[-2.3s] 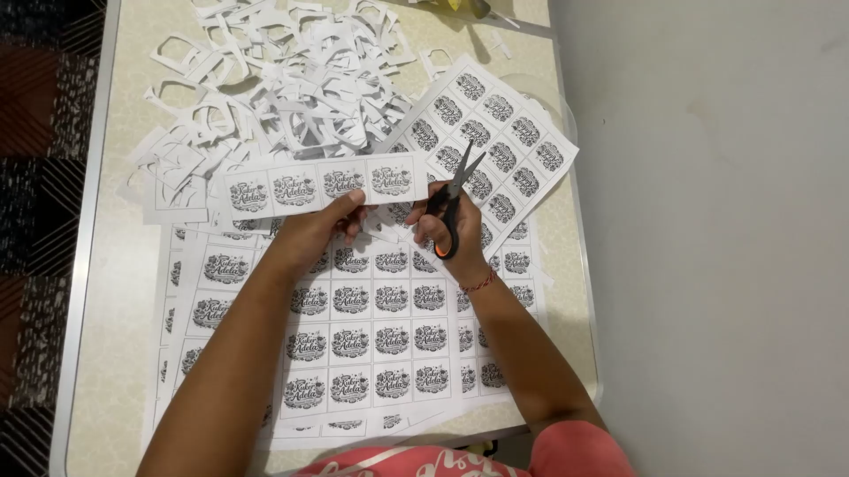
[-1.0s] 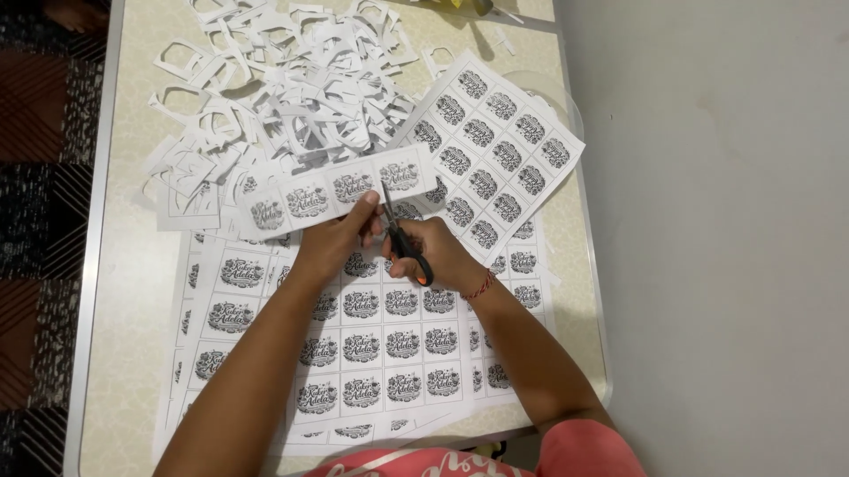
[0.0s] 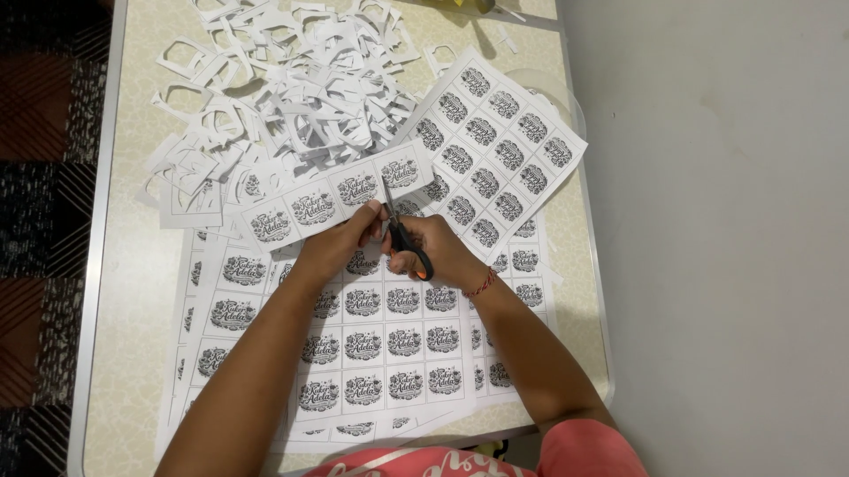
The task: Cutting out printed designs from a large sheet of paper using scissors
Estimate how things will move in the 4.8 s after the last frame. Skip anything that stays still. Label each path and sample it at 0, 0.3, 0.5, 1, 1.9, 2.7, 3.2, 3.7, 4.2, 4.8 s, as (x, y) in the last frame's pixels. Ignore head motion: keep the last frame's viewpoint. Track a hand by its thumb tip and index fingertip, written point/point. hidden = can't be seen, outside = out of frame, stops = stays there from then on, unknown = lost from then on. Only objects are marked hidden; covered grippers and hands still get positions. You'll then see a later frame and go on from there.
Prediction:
black and orange scissors: (401, 235) (400, 233) (398, 232) (397, 231) (399, 227) (400, 224) (401, 221) (431, 203) (448, 197) (452, 196)
paper strip of printed labels: (337, 197) (335, 197) (334, 196) (332, 195) (341, 198) (340, 204) (325, 209) (332, 211) (354, 202) (352, 189)
left hand: (377, 202)/(379, 243) (380, 200)/(383, 239) (378, 200)/(383, 237) (371, 204)/(375, 241) (379, 205)/(374, 248) (391, 205)/(378, 242) (389, 205)/(369, 240) (404, 214)/(377, 238) (381, 205)/(376, 237) (367, 201)/(364, 245)
right hand: (385, 268)/(388, 254) (382, 267)/(388, 252) (381, 269)/(387, 254) (377, 268)/(387, 255) (378, 259)/(385, 248) (380, 253)/(386, 240) (378, 248)/(386, 240) (396, 218)/(404, 198) (415, 213)/(424, 188) (430, 205)/(425, 196)

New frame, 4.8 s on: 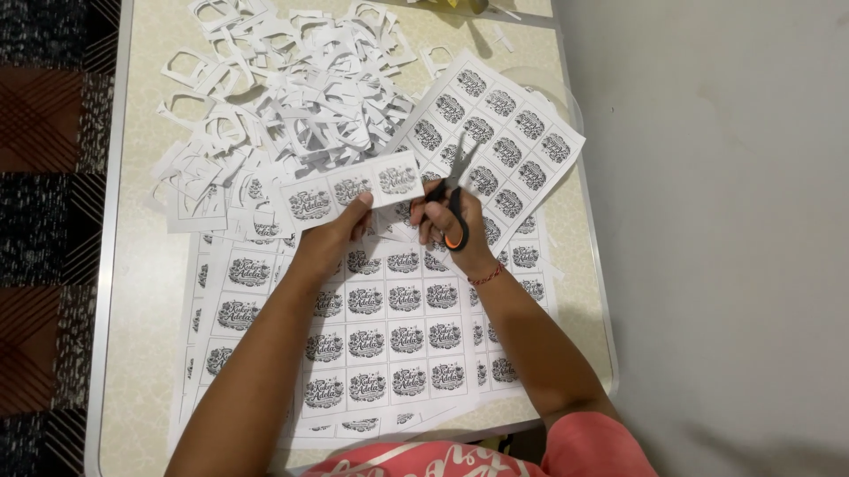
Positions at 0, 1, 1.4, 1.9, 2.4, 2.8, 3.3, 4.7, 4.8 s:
black and orange scissors: (450, 193) (397, 236) stops
left hand: (366, 200)/(365, 244) (366, 198)/(374, 231) (374, 205)/(378, 234) (372, 206)/(377, 236) (371, 205)/(377, 237) (371, 206)/(376, 238) (373, 211)/(377, 236) stops
right hand: (428, 203)/(423, 194) (380, 271)/(391, 264) (379, 268)/(390, 262) stops

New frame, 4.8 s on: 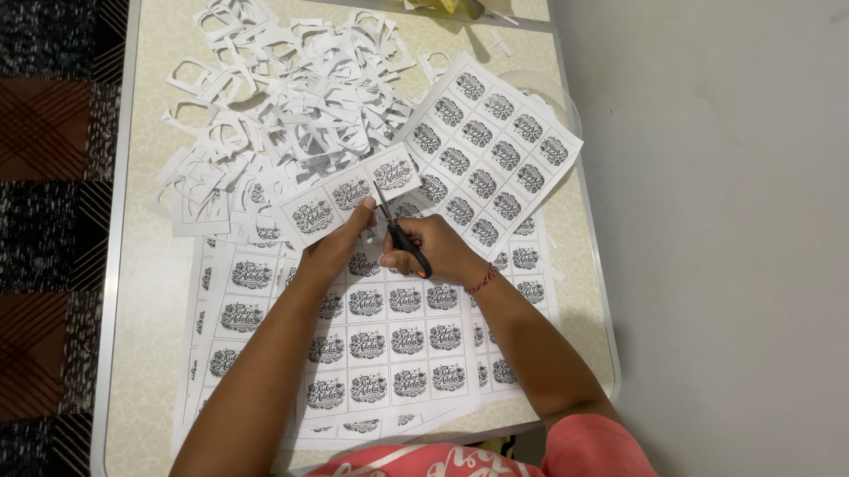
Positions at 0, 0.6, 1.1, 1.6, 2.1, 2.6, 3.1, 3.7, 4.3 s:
black and orange scissors: (397, 232) (395, 230) (395, 228) (396, 226) (397, 222) (398, 220) (422, 206) (438, 202) (461, 195)
paper strip of printed labels: (350, 195) (346, 193) (353, 196) (358, 204) (346, 209) (344, 209) (343, 208) (376, 212) (388, 206)
left hand: (375, 210)/(375, 231) (366, 210)/(368, 238) (376, 222)/(375, 240) (381, 223)/(380, 237) (383, 227)/(375, 225) (398, 207)/(365, 220) (400, 214)/(371, 225) (382, 213)/(384, 220) (382, 216)/(381, 220)
right hand: (378, 265)/(388, 258) (377, 262)/(387, 255) (378, 261)/(387, 252) (378, 255)/(388, 250) (378, 253)/(388, 247) (377, 248)/(389, 244) (391, 228)/(399, 220) (404, 215)/(410, 194) (426, 198)/(436, 182)

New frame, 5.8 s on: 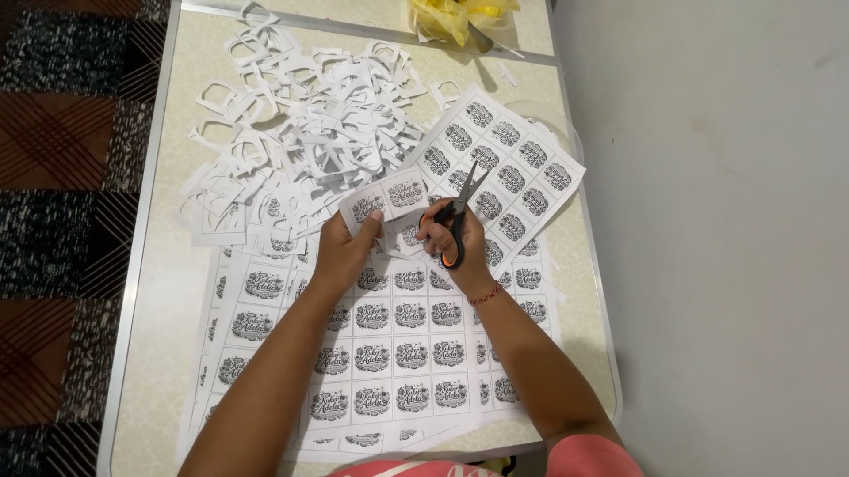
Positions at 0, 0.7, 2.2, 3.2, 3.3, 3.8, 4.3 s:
black and orange scissors: (455, 215) (449, 216) (407, 247) stops
paper strip of printed labels: (385, 201) (381, 199) (379, 201) (384, 207) (385, 210) (377, 220) (378, 223)
left hand: (374, 215)/(376, 235) (372, 210)/(376, 233) (374, 214)/(380, 234) (381, 220)/(385, 240) (383, 221)/(385, 241) (389, 228)/(388, 247) (390, 233)/(390, 247)
right hand: (430, 222)/(431, 212) (423, 226)/(429, 221) (389, 275)/(403, 271) (390, 275)/(402, 269) (388, 272)/(403, 269) (391, 268)/(401, 264) (392, 266)/(403, 264)

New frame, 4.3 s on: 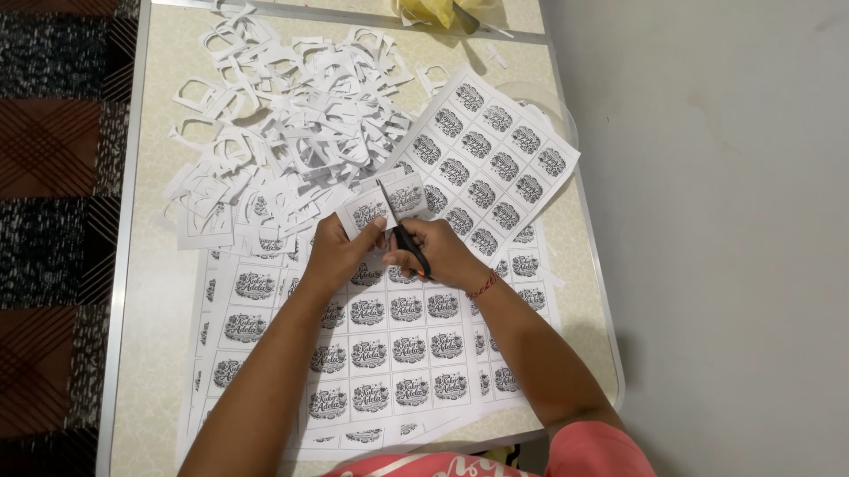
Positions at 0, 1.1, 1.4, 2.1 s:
black and orange scissors: (399, 232) (445, 215) (440, 212) (431, 213)
paper strip of printed labels: (366, 215) (380, 215) stops
left hand: (379, 224)/(380, 239) (383, 230)/(388, 221) (386, 227)/(385, 239) (389, 224)/(383, 239)
right hand: (383, 258)/(394, 255) (405, 214)/(425, 193) (408, 217)/(421, 198) (404, 227)/(410, 207)

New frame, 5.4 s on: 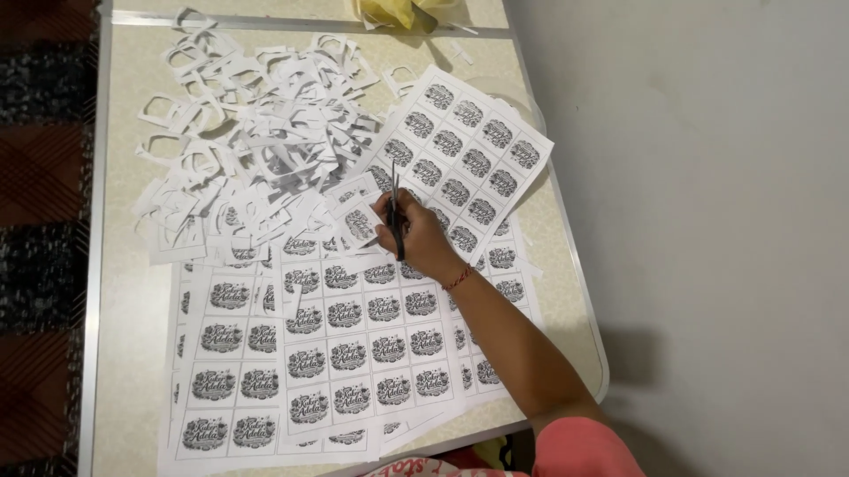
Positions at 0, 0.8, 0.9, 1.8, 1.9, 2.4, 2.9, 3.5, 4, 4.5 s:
black and orange scissors: (395, 213) (420, 202) (412, 209) (392, 233) (389, 236) stops
paper strip of printed labels: (359, 224) (368, 207) (362, 217) (347, 204) (340, 208) stops
left hand: (183, 446)/(197, 472) (361, 220)/(359, 226) (368, 227)/(365, 234) (352, 207)/(357, 224) (346, 207)/(351, 220) stops
right hand: (377, 231)/(378, 210) (386, 216)/(393, 194) (382, 226)/(387, 202) (370, 254)/(367, 250) (372, 262)/(367, 251) stops

